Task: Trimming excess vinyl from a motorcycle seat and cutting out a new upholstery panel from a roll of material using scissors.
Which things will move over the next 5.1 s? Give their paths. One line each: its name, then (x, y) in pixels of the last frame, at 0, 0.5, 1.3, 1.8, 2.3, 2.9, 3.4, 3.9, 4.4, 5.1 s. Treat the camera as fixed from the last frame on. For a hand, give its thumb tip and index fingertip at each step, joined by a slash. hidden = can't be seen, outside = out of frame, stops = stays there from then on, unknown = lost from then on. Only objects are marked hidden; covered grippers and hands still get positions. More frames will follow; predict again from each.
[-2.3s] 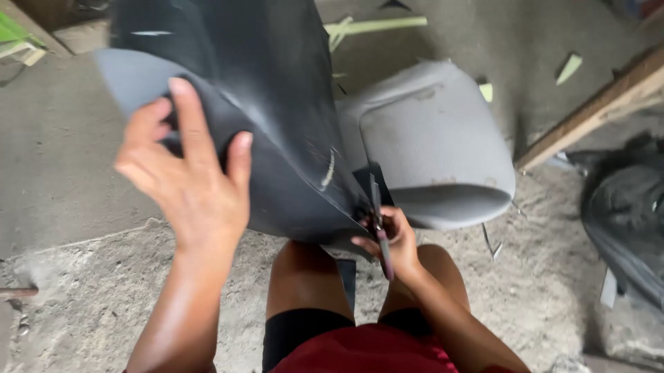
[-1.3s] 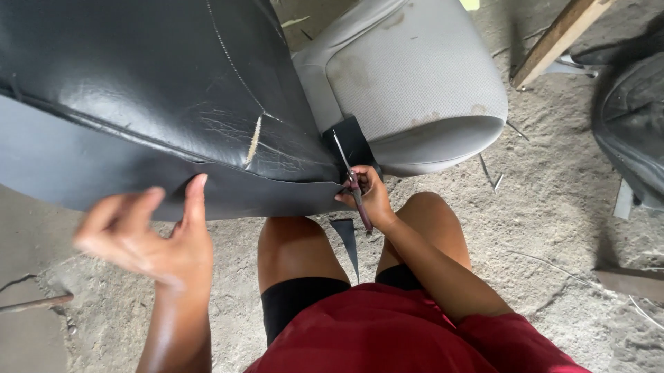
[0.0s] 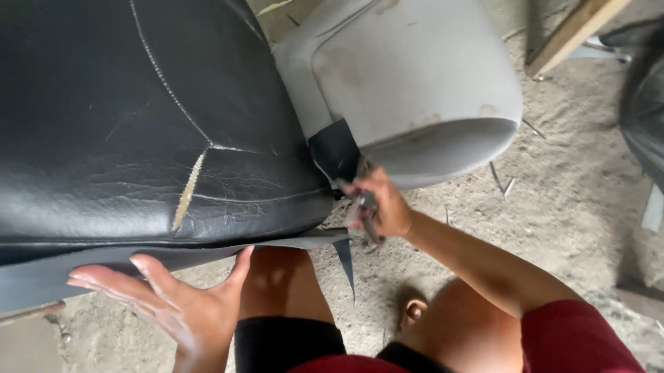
scissors with maroon handles: (365, 202) (358, 235) (342, 225) (337, 225) (334, 226) (320, 228) (312, 232) (299, 232) (283, 233) (257, 244)
dark grey vinyl panel: (114, 264) (164, 248) (171, 246) (170, 249) (162, 250) (136, 256) (120, 259) (44, 271) (3, 259) outside
left hand: (257, 246)/(134, 255) (288, 231)/(135, 242) (291, 234)/(137, 242) (293, 235)/(142, 243) (292, 244)/(144, 243) (289, 241)/(147, 249) (287, 245)/(148, 251) (273, 246)/(150, 251) (263, 252)/(163, 247) (210, 246)/(171, 232)
right hand: (351, 225)/(356, 181) (348, 253)/(353, 218) (333, 244)/(339, 213) (334, 248)/(334, 217) (328, 251)/(333, 209) (312, 257)/(323, 215) (302, 256)/(317, 217) (289, 261)/(308, 215) (274, 268)/(285, 214) (241, 278)/(258, 226)

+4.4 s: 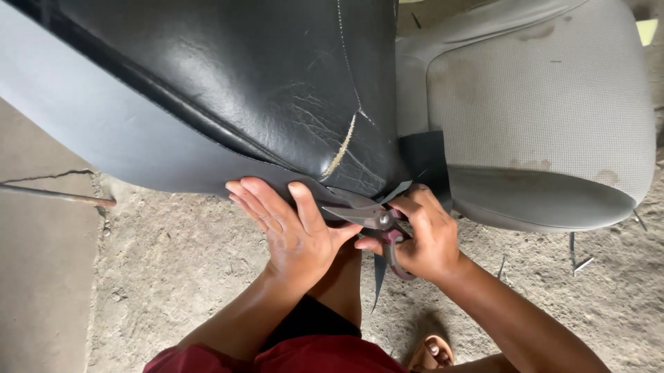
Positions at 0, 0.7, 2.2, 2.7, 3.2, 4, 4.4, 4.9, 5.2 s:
scissors with maroon handles: (382, 219) (365, 220) (394, 237) (403, 235) (400, 240) (397, 239) (391, 237) stops
dark grey vinyl panel: (166, 145) (153, 133) (204, 182) (221, 186) (219, 189) (210, 188) (219, 187) (209, 183) (206, 184)
left hand: (365, 230)/(296, 189) (321, 205)/(298, 178) (367, 240)/(264, 196) (368, 238)/(261, 194) (370, 237)/(267, 195) (367, 238)/(262, 196) (369, 237)/(265, 194) stops
right hand: (359, 248)/(393, 202) (335, 246)/(374, 204) (373, 261)/(398, 222) (386, 255)/(408, 219) (383, 265)/(398, 225) (379, 259)/(399, 230) (372, 259)/(394, 222) (368, 262)/(391, 220) (370, 257)/(396, 220)

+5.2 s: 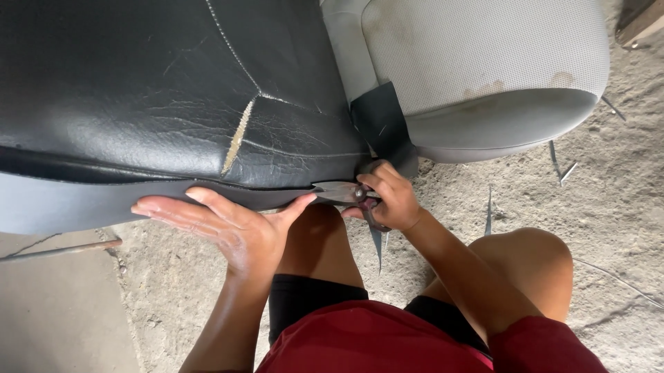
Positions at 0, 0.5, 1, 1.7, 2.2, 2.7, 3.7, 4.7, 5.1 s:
scissors with maroon handles: (358, 193) (351, 195) (343, 193) (340, 194) (375, 168) (375, 171) (359, 190) (351, 190) (347, 190)
dark grey vinyl panel: (130, 199) (124, 195) (116, 195) (122, 193) (137, 193) (158, 192) stops
right hand: (345, 221)/(360, 178) (335, 220)/(353, 181) (328, 223)/(348, 177) (324, 223)/(344, 179) (352, 190)/(372, 154) (356, 193)/(373, 160) (345, 219)/(363, 175) (335, 217)/(356, 172) (331, 218)/(354, 174)

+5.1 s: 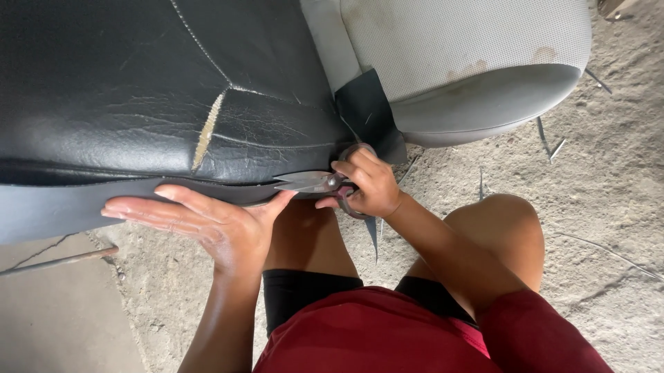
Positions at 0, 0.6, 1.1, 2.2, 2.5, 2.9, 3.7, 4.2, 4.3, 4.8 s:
scissors with maroon handles: (331, 182) (409, 141) (366, 164) (368, 151) (367, 150) (367, 149) (365, 149) (374, 147) (378, 148) (398, 203)
dark grey vinyl panel: (124, 195) (127, 192) (141, 188) (175, 211) (173, 224) (250, 231) (255, 230) (262, 226) (261, 227) (274, 224)
left hand: (304, 195)/(161, 190) (306, 192)/(161, 187) (306, 194)/(158, 191) (287, 185)/(278, 203) (312, 194)/(293, 189) (335, 193)/(321, 187) (352, 178)/(351, 172) (360, 186)/(364, 184) (359, 179)/(364, 175) (362, 174)/(370, 172)
right hand: (317, 211)/(336, 165) (376, 166)/(403, 124) (355, 178)/(366, 154) (360, 163)/(368, 144) (360, 162)/(368, 143) (359, 161)/(368, 143) (358, 162)/(367, 143) (360, 155)/(378, 146) (372, 151)/(382, 145) (387, 210)/(399, 192)

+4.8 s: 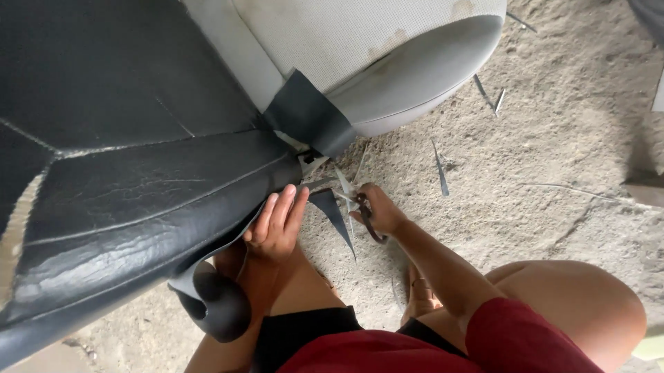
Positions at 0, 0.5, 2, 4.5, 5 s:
dark grey vinyl panel: (207, 290) (222, 289) (228, 279) hidden hidden
right hand: (349, 213)/(356, 191) (344, 217)/(344, 197) (343, 214)/(342, 198) unknown

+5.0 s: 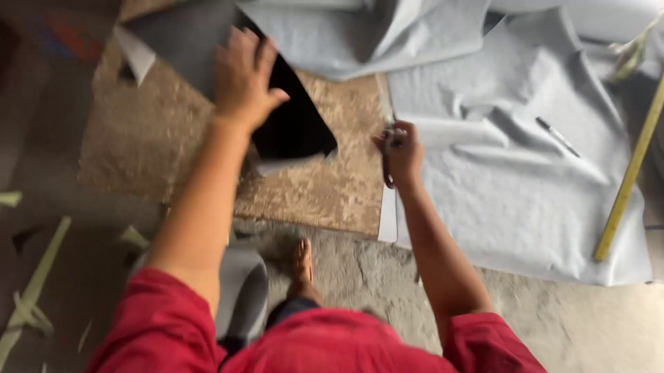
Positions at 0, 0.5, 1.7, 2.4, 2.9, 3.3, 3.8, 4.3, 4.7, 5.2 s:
scissors with maroon handles: (389, 150) (350, 197) (355, 190) (345, 192) (342, 197) (342, 196) (341, 189) (338, 182) (335, 170) (333, 160)
dark grey vinyl panel: (233, 78) (230, 60) (260, 114) (262, 118) (264, 127) stops
left hand: (285, 96)/(271, 40) (316, 135)/(295, 85) (326, 182)/(325, 182) (330, 192)/(326, 194) (327, 200)/(325, 201) (328, 202)/(324, 203) (329, 205)/(325, 209) (331, 211)/(327, 212) (330, 213)/(326, 214) (329, 216)/(327, 218)
right hand: (374, 139)/(394, 126) (341, 192)/(344, 198) (346, 185)/(348, 195) (338, 188)/(337, 200) (331, 194)/(333, 208) (333, 193)/(336, 214) (331, 189)/(336, 197) (331, 179)/(335, 190) (322, 171)/(331, 180) (323, 161)/(331, 171)

